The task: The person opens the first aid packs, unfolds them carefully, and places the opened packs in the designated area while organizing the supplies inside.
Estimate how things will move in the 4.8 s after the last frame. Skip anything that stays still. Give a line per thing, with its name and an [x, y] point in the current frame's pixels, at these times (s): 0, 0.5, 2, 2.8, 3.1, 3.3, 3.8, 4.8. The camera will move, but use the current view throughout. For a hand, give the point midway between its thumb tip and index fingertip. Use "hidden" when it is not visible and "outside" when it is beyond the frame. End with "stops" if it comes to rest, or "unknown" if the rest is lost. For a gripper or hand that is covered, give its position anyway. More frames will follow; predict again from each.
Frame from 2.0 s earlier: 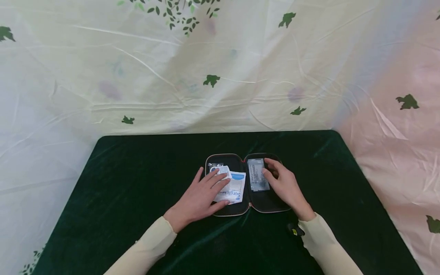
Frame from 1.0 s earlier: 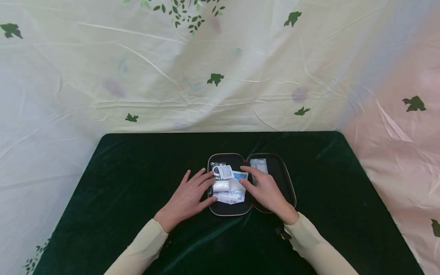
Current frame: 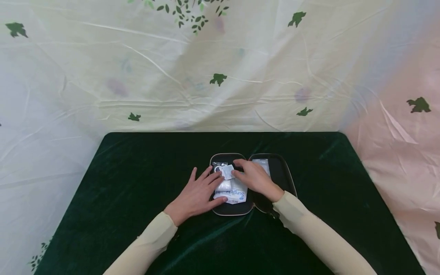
small white square wipe sachet: [228, 172] [229, 172] [264, 173] [284, 183] [287, 188] [289, 191] [287, 196] [273, 199]
right hand: [233, 166] [233, 164] [272, 166] [292, 177] [295, 181] [297, 184] [292, 189] [280, 192]

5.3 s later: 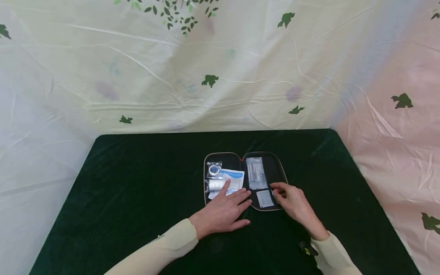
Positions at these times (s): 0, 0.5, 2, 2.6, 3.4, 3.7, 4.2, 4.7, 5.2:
white and blue surgical dressing pack: [231, 182] [231, 182] [229, 186] [235, 182] [263, 172] [268, 175] stops
right hand: [272, 190] [274, 188] [239, 172] [249, 169] [279, 159] [282, 162] [280, 161] [254, 174] [236, 176]

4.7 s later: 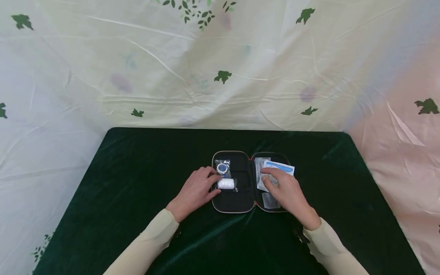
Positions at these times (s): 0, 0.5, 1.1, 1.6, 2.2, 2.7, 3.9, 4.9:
wrapped white gauze roll: [226, 183] [229, 180] [231, 178] [236, 176] [233, 175] [231, 174] [225, 180] [224, 192]
right hand: [263, 174] [245, 175] [239, 170] [242, 167] [239, 166] [236, 163] [226, 175] [225, 192]

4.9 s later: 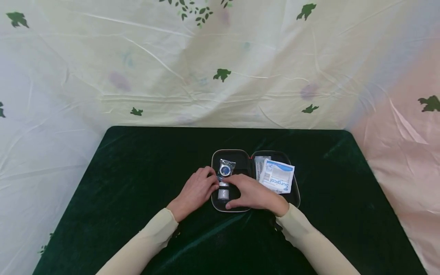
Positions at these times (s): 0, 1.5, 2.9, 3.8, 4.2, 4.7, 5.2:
tape roll in clear wrapper: [225, 170] [225, 171] [237, 180] [239, 193] [240, 195] stops
left hand: [219, 187] [221, 179] [233, 193] [237, 198] [238, 198] [239, 199] [237, 183]
right hand: [225, 192] [230, 179] [235, 171] [242, 191] [245, 197] [248, 193] [272, 182]

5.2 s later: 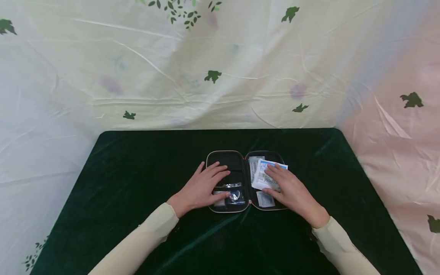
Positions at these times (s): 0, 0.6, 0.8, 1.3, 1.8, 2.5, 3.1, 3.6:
white and blue surgical dressing pack: [270, 175] [271, 175] [272, 173] [255, 173] [235, 181] [226, 182] [225, 175] [225, 173]
left hand: [230, 183] [219, 171] [218, 170] [218, 166] stops
right hand: [265, 181] [267, 183] [268, 180] [257, 180] [236, 192] [226, 192] [224, 185] [221, 186]

